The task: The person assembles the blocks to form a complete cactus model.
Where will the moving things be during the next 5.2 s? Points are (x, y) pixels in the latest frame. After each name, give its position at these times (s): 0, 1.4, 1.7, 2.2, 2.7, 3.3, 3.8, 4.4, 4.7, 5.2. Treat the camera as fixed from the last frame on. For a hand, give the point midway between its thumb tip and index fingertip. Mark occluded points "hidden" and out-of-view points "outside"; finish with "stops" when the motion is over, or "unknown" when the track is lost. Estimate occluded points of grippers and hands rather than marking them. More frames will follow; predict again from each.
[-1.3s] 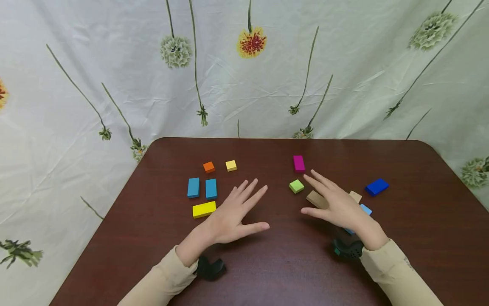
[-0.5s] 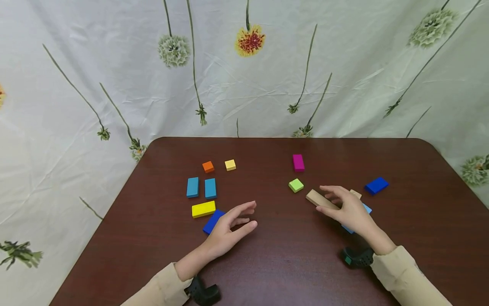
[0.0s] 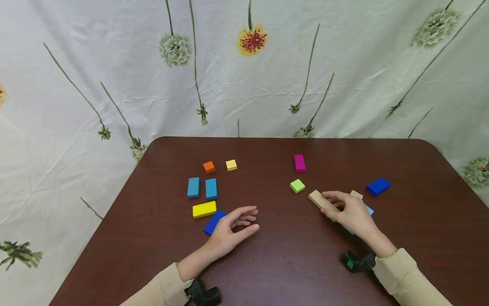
long plain wooden block: (324, 205) (288, 229) (284, 233) (282, 236) (278, 237) (277, 243) (278, 245) stops
left hand: (247, 216) (250, 222) (255, 226) (257, 227) (259, 230) (264, 248) (265, 257) (265, 262) stops
right hand: (312, 201) (276, 224) (272, 228) (269, 230) (267, 232) (263, 245) (271, 257) (275, 258) (288, 237) (318, 212)

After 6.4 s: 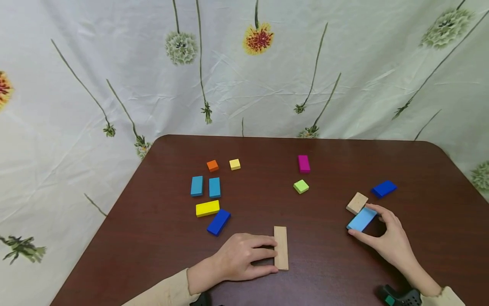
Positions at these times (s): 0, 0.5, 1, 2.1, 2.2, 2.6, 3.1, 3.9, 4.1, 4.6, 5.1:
long light blue block: (362, 219) (348, 214) (320, 206) (283, 202) (283, 203) (283, 205) (281, 209) stops
right hand: (348, 216) (332, 217) (305, 211) (270, 203) (269, 204) (270, 204) (268, 207) (268, 209) unknown

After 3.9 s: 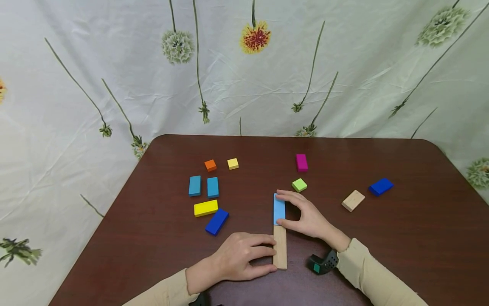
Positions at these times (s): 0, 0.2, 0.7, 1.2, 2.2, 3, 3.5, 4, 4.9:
small lime green block: (300, 184) (300, 184) (300, 184) (300, 184) (300, 184) (299, 185) (298, 184) (291, 183) (278, 187)
left hand: (267, 262) (267, 262) (267, 262) (267, 263) (268, 249) (269, 233) stops

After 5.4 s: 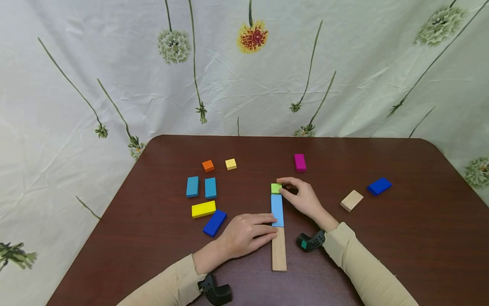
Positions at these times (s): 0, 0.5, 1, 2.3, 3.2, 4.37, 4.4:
short plain wooden block: (351, 201) (351, 201) (351, 201) (351, 201) (352, 200) (340, 201) (338, 201)
right hand: (269, 185) (268, 186) (271, 185) (316, 193) (337, 195) (329, 200) (328, 200)

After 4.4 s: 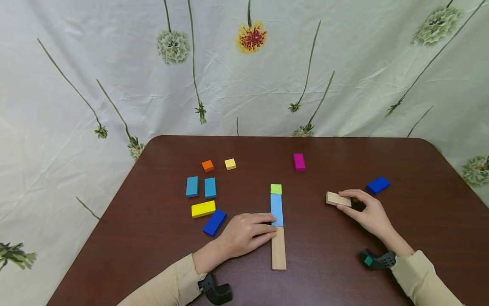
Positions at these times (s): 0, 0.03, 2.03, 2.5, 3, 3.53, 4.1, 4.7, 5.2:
short plain wooden block: (338, 200) (337, 200) (293, 203) stops
right hand: (328, 199) (327, 199) (283, 204) (283, 205) unknown

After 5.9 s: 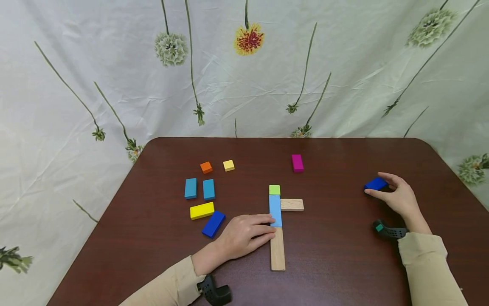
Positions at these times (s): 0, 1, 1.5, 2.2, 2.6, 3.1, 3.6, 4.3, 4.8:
dark blue block: (376, 184) (339, 180) (318, 187) (306, 187) (306, 189) (302, 188) stops
right hand: (363, 181) (326, 179) (305, 186) (294, 187) (298, 185) (293, 186) unknown

